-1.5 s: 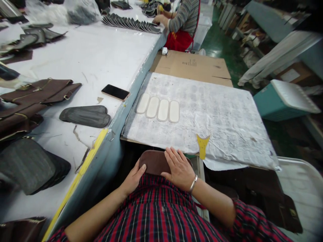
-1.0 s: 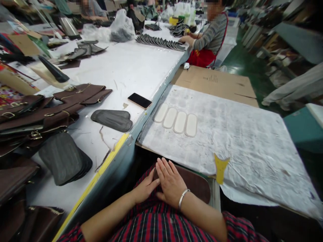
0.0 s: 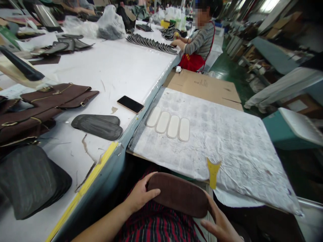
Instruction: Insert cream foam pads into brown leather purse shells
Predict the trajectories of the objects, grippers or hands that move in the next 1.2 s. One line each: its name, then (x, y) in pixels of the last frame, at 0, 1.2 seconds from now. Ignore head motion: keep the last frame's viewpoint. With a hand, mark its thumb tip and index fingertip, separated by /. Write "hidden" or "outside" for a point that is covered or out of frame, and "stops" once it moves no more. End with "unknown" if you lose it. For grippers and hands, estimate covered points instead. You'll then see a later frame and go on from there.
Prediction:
brown leather purse with oval base: (178, 194) (169, 193)
left hand: (159, 191)/(159, 173) (156, 200)/(154, 175)
right hand: (201, 219)/(202, 191) (157, 172)/(158, 176)

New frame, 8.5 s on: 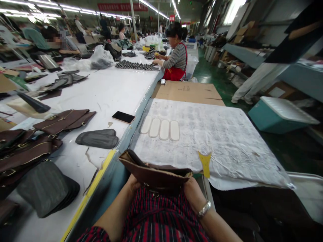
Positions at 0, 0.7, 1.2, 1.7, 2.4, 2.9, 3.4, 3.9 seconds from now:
brown leather purse shell: (155, 176) (163, 188) (161, 189) (168, 176) (168, 183) stops
right hand: (180, 172)/(174, 179) (180, 185)/(179, 184) (174, 176)/(182, 183) (191, 183)/(191, 175) (181, 177)/(181, 174) (185, 173)/(186, 175) (186, 175)/(189, 175) (191, 180)/(195, 186)

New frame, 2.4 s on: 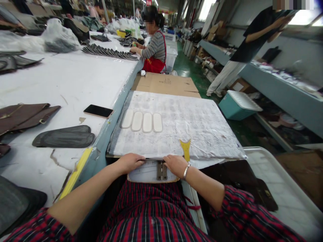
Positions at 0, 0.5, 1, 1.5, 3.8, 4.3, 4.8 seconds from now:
right hand: (165, 164)/(165, 162) (168, 160)/(169, 161) (169, 162)/(172, 161) (173, 165)/(177, 169) unknown

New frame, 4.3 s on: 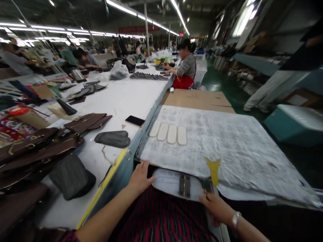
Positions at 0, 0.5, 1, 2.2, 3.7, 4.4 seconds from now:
left hand: (155, 177)/(154, 168) (152, 175)/(150, 182) (155, 175)/(150, 182) (153, 177)/(150, 185) (159, 183)/(154, 186) (160, 169)/(157, 175)
right hand: (199, 197)/(201, 206) (200, 194)/(200, 202) (203, 193)/(202, 204) (203, 190)/(205, 199) (197, 197)/(199, 200) (199, 181)/(200, 188)

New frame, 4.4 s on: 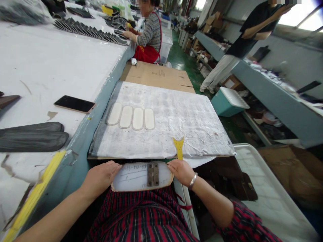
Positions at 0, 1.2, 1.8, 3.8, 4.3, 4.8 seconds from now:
brown leather purse shell: (143, 179) (146, 180) (143, 182) hidden hidden (135, 194)
cream oval foam pad: (149, 119) (149, 119) (149, 119) (146, 114) (141, 124) (115, 176)
left hand: (122, 166)/(120, 172) (120, 188)/(119, 192) (114, 179)/(111, 188) (140, 127)/(143, 127) (138, 114)/(137, 114) (121, 148)/(122, 141)
right hand: (168, 165)/(169, 170) (166, 180)/(169, 189) (174, 160)/(179, 170) (147, 124)/(144, 123) unknown

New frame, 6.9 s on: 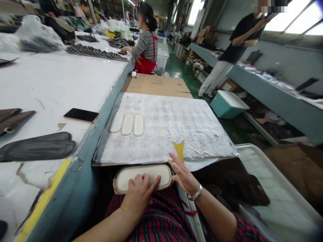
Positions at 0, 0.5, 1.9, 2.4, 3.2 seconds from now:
left hand: (150, 201)/(160, 176) (148, 196)/(160, 179) (149, 205)/(161, 177) (110, 175)/(109, 180) (145, 175)/(150, 158)
right hand: (174, 163)/(171, 154) (175, 173)/(177, 173) (169, 173)/(172, 174) (167, 174)/(171, 175) (166, 155)/(159, 161)

